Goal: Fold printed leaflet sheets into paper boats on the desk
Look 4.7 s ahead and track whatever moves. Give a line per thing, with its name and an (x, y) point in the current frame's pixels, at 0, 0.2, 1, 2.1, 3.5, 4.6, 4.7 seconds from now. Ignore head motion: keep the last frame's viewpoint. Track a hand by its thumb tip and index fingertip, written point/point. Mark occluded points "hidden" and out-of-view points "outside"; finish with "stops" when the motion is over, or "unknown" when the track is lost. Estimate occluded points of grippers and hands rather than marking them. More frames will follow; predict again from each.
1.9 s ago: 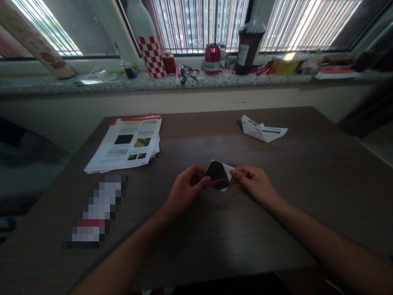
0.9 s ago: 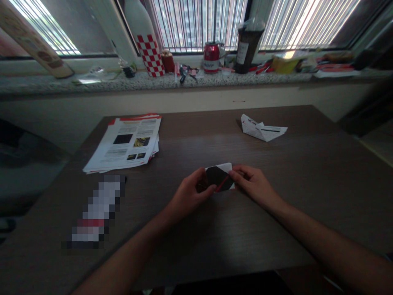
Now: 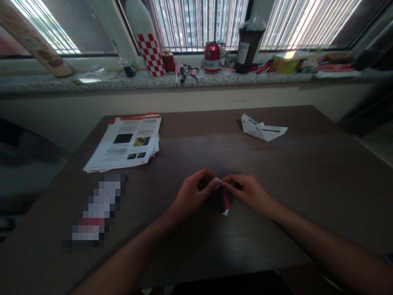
paper boat with black and red print: (220, 196) (219, 199) (215, 189) (220, 176) (219, 177) (215, 179) (215, 179)
left hand: (219, 181)/(217, 184) (218, 182)/(216, 186) (208, 173)/(206, 178) (219, 204)/(228, 186) (218, 205)/(227, 186) (212, 185)/(212, 169) (212, 185)/(213, 169)
right hand: (222, 185)/(222, 191) (221, 186)/(219, 192) (223, 181)/(221, 190) (228, 176)/(218, 164) (226, 182)/(215, 166) (224, 181)/(219, 165) (225, 180)/(219, 166)

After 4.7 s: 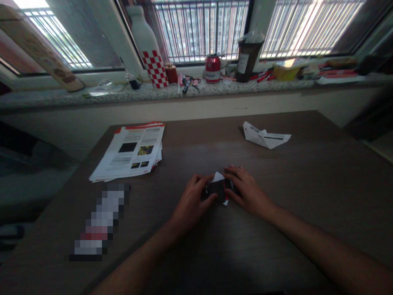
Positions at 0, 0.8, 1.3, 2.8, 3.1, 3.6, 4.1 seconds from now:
paper boat with black and red print: (218, 188) (221, 190) (222, 192) (219, 181) stops
left hand: (215, 195)/(216, 178) (217, 187)/(219, 189) (213, 183)/(215, 183) (198, 180)/(199, 176) (199, 180)/(200, 177) (199, 184)/(213, 178) (205, 192)/(217, 182)
right hand: (228, 189)/(221, 174) (229, 186)/(227, 190) (233, 183)/(230, 185) (241, 177)/(239, 176) (239, 176)/(238, 175) (238, 176)/(234, 173) (230, 187)/(222, 176)

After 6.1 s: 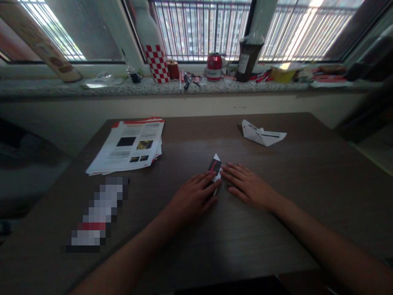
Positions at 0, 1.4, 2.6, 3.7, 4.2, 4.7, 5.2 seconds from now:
paper boat with black and red print: (213, 171) (219, 179) (221, 185) (222, 186) (222, 184) stops
left hand: (216, 199)/(222, 182) (206, 180)/(206, 176) (212, 182)/(211, 186) (213, 184)/(214, 186) (215, 185)/(215, 186) (217, 185)/(215, 184) (214, 183)/(216, 178)
right hand: (229, 190)/(220, 172) (234, 178)/(232, 175) (231, 183)/(229, 183) (229, 184)/(225, 183) (229, 184)/(224, 183) (232, 180)/(229, 181) (232, 176)/(231, 179)

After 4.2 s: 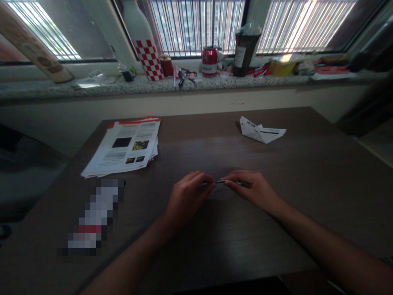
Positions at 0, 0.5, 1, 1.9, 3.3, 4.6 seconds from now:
paper boat with black and red print: (219, 184) (219, 184) (220, 183) (221, 177) (224, 176) (225, 186)
left hand: (212, 185)/(212, 186) (214, 185)/(212, 184) (211, 182)/(213, 177) (220, 197)/(222, 177) (215, 194)/(220, 177) (211, 185)/(218, 174)
right hand: (226, 184)/(221, 182) (229, 179)/(226, 181) (229, 175)/(228, 178) (222, 187)/(215, 168) (231, 186)/(226, 166) (226, 180)/(222, 180)

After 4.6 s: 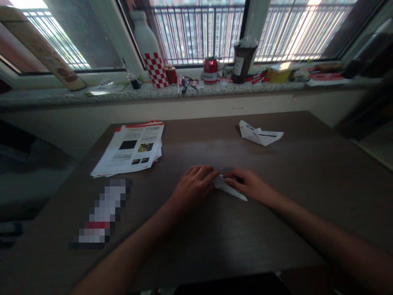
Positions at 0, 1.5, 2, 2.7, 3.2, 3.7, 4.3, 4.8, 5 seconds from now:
paper boat with black and red print: (225, 185) (223, 176) (222, 176) (221, 171) (219, 167) (215, 167) (218, 172) (220, 172) (221, 174)
left hand: (212, 185)/(219, 174) (226, 181)/(221, 175) (220, 178)/(219, 172) (220, 181)/(217, 172) (216, 176)/(215, 169) (211, 176)/(214, 168) (213, 176)/(216, 171) (215, 178)/(219, 173) (215, 178)/(216, 177)
right hand: (226, 180)/(222, 180) (224, 176)/(220, 169) (226, 177)/(221, 168) (227, 176)/(225, 166) (225, 176)/(233, 167) (226, 188)/(217, 175) (225, 184)/(218, 181) stops

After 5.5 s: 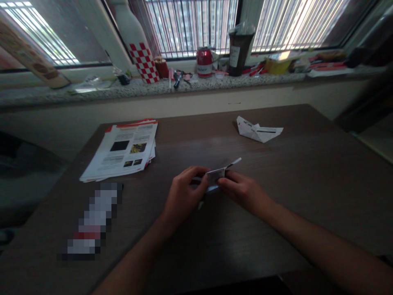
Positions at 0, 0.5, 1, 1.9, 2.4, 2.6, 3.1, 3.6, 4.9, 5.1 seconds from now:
paper boat with black and red print: (216, 179) (217, 173) (214, 172) stops
white paper boat with black stripe: (259, 132) (259, 132) (259, 132) (259, 132) (259, 132) (259, 132) (259, 132) (259, 132) (249, 138) (244, 138)
left hand: (208, 177)/(211, 174) (212, 181)/(210, 165) (210, 179)/(207, 165) (207, 183)/(215, 168) (199, 179)/(201, 171) (198, 177)/(200, 175) stops
right hand: (221, 187)/(217, 186) (222, 186)/(214, 180) (223, 186)/(216, 180) (234, 169)/(234, 159) (236, 168)/(236, 168) (237, 168)/(237, 167) (232, 173)/(227, 172) (258, 150)/(258, 140) (258, 145)/(264, 141) (256, 147)/(262, 143)

